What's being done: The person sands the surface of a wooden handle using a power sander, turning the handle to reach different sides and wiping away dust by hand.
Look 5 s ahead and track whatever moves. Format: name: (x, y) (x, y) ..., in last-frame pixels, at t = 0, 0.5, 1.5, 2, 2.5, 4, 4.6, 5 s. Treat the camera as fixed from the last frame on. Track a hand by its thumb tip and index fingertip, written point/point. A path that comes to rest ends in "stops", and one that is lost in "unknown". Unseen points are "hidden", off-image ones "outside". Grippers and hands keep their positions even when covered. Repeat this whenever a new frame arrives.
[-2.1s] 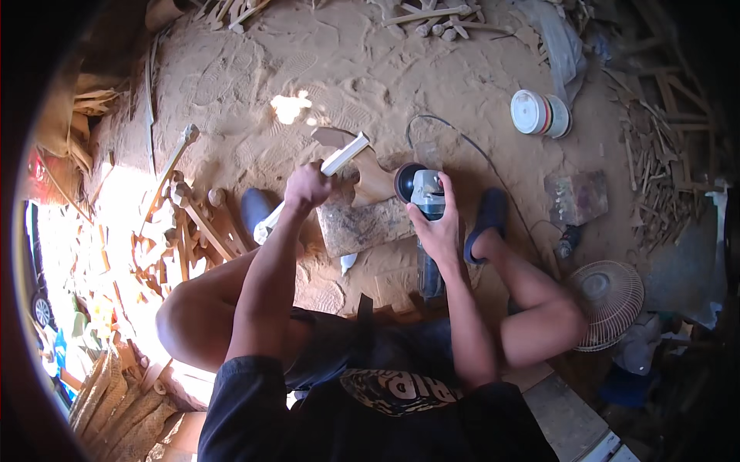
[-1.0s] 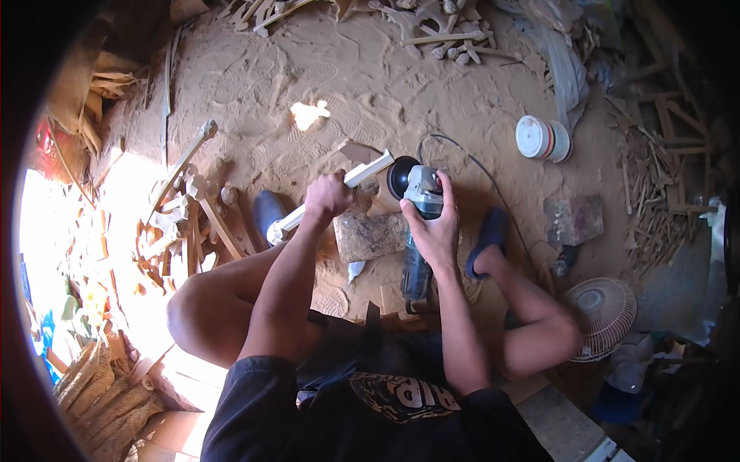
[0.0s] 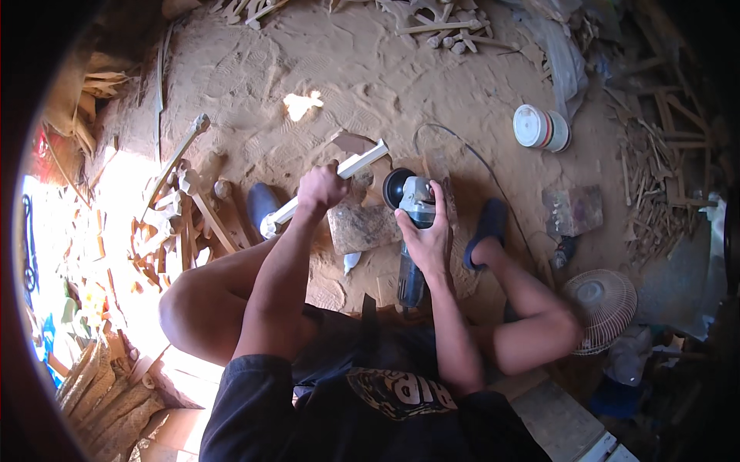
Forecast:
angle grinder with sanding disc: (417, 219) (427, 214) (473, 221) (451, 232) (409, 232) (420, 248) (418, 226) (388, 219)
wooden axe-shaped piece with knobbed handle: (335, 179) (337, 180) (342, 171) (337, 205) (342, 213) (346, 218) (346, 232) (347, 231)
left hand: (345, 179)/(335, 174) (343, 180)/(337, 174) (355, 167)/(346, 166) (348, 187)/(348, 202) (346, 192)/(346, 217) (348, 193)/(349, 218) (361, 243)/(352, 243) (361, 245)/(350, 243)
right hand: (401, 213)/(434, 183) (410, 202)/(445, 177) (456, 216)/(491, 188) (436, 232)/(467, 198) (396, 239)/(413, 196) (406, 249)/(424, 210) (401, 230)/(421, 184) (374, 225)/(387, 181)

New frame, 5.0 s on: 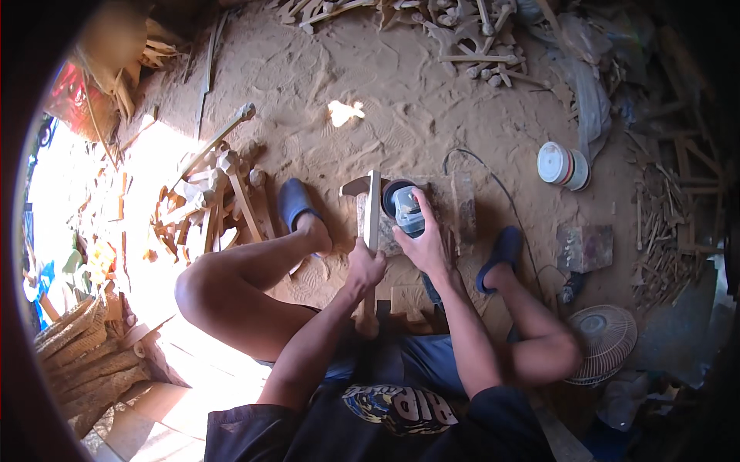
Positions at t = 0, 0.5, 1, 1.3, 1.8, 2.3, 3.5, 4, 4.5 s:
angle grinder with sanding disc: (413, 226) (412, 229) (424, 246) (436, 231) (414, 224) (421, 238) (474, 249) (443, 264) (439, 260)
wooden axe-shaped piece with knobbed handle: (371, 234) (372, 236) (371, 238) (371, 237) (372, 238) (372, 237) (392, 198) stops
left hand: (382, 250)/(371, 247) (381, 251)/(368, 245) (381, 251)/(369, 248) (380, 251)/(368, 247) (381, 251)/(369, 246) (380, 251)/(369, 247) (374, 216)/(341, 215) (375, 215)/(348, 223) (376, 215)/(351, 224)
right hand: (399, 230)/(417, 191) (398, 234)/(416, 195) (408, 248)/(428, 212) (421, 233)/(444, 199) (399, 227)/(417, 189) (405, 242)/(424, 207) (460, 250)/(483, 214) (433, 271)/(449, 235) (427, 265)/(445, 227)

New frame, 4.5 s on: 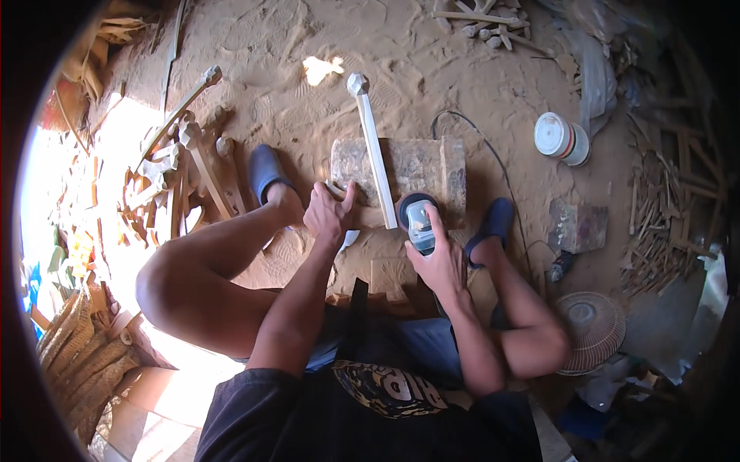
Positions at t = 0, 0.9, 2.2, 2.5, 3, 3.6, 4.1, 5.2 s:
angle grinder with sanding disc: (423, 240) (433, 232) (419, 226) (421, 221) (438, 221) (455, 218) (471, 249) (435, 243)
wooden axe-shaped piece with knobbed handle: (378, 167) (377, 166) (387, 154) (394, 154) (391, 151) (387, 150) (375, 161) (378, 164)
left hand: (354, 185)/(326, 194) (354, 185)/(325, 195) (353, 178)/(325, 180) (357, 178)/(328, 176) (354, 180)/(323, 180) (351, 176)/(321, 178) (370, 218)/(371, 196) (369, 219)/(371, 209)
right hand: (410, 245)/(432, 203) (417, 235)/(441, 196) (408, 231)/(424, 188) (410, 224)/(422, 183) (422, 221)/(445, 184) (439, 221)/(467, 184) (450, 247)/(486, 216) (420, 246)/(440, 208)

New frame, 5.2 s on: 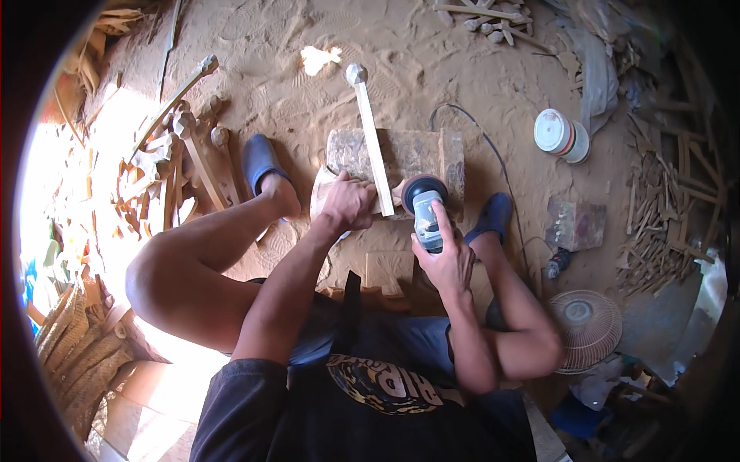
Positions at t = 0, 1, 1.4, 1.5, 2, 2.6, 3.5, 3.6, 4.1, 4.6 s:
angle grinder with sanding disc: (431, 237) (499, 217) (463, 228) (459, 225) (491, 239) (544, 242) (424, 181) (421, 178) (424, 202) (447, 202)
wooden axe-shaped piece with knobbed handle: (375, 155) (368, 145) (381, 155) (380, 155) (376, 156) (388, 88) (392, 215) stops
left hand: (364, 211)/(367, 201) (355, 178)/(357, 163) (359, 217)/(364, 202) (360, 217)/(365, 202) (362, 210)/(364, 194) (341, 61)/(336, 47) (377, 164)/(370, 164) stops
right hand: (417, 240)/(438, 201) (485, 211)/(524, 183) (447, 216)/(466, 186) (445, 215)/(463, 184) (482, 226)/(507, 197) (538, 226)/(578, 207) (410, 186)/(432, 139) (408, 183)/(428, 135) (410, 204)/(432, 160) (431, 201)/(463, 163)

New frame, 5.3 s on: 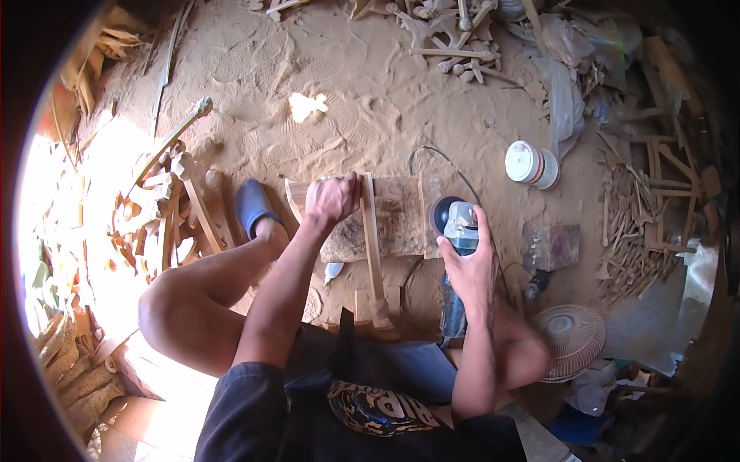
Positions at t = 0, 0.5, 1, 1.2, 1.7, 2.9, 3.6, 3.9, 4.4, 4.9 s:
angle grinder with sanding disc: (460, 245) (428, 219) (412, 214) (413, 214) (433, 241) (395, 244) (410, 253) (411, 249) (437, 248) (441, 257)
wooden axe-shaped piece with knobbed handle: (371, 236) (367, 237) (364, 239) (367, 239) (366, 239) (371, 262) stops
left hand: (360, 184)/(350, 187) (359, 194)/(351, 189) (358, 197)/(350, 193) (358, 197)/(350, 193) (355, 199)/(346, 195) (357, 206)/(349, 208) stops
right hand: (444, 241)/(476, 210) (407, 213)/(437, 174) (394, 212)/(420, 173) (395, 212)/(418, 173) (417, 228)/(436, 202) (386, 249)/(400, 209) (398, 259)/(420, 221) (399, 255)/(420, 218) (421, 242)/(442, 215) (425, 249)/(439, 221)

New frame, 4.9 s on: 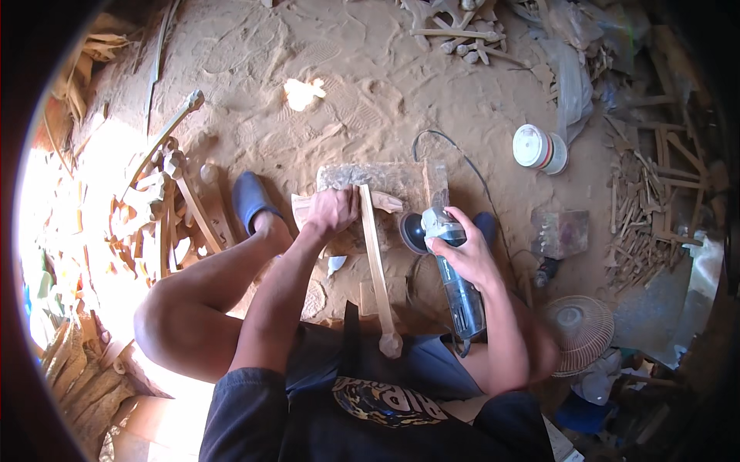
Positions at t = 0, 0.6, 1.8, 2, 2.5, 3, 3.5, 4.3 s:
angle grinder with sanding disc: (450, 251) (518, 256) (414, 271) (404, 269) (401, 268) (438, 257) (406, 261) (409, 252)
wooden axe-shaped piece with knobbed handle: (373, 253) (372, 226) (339, 209) stops
left hand: (356, 195)/(349, 197) (387, 276)/(373, 257) (341, 186)/(327, 164) stops
right hand: (433, 243)/(447, 212) (518, 240)/(546, 216) (406, 283)/(418, 241) (399, 283)/(409, 242) (395, 283)/(403, 242) (424, 259)/(447, 224) (397, 271)/(413, 230) (397, 262)/(415, 222)

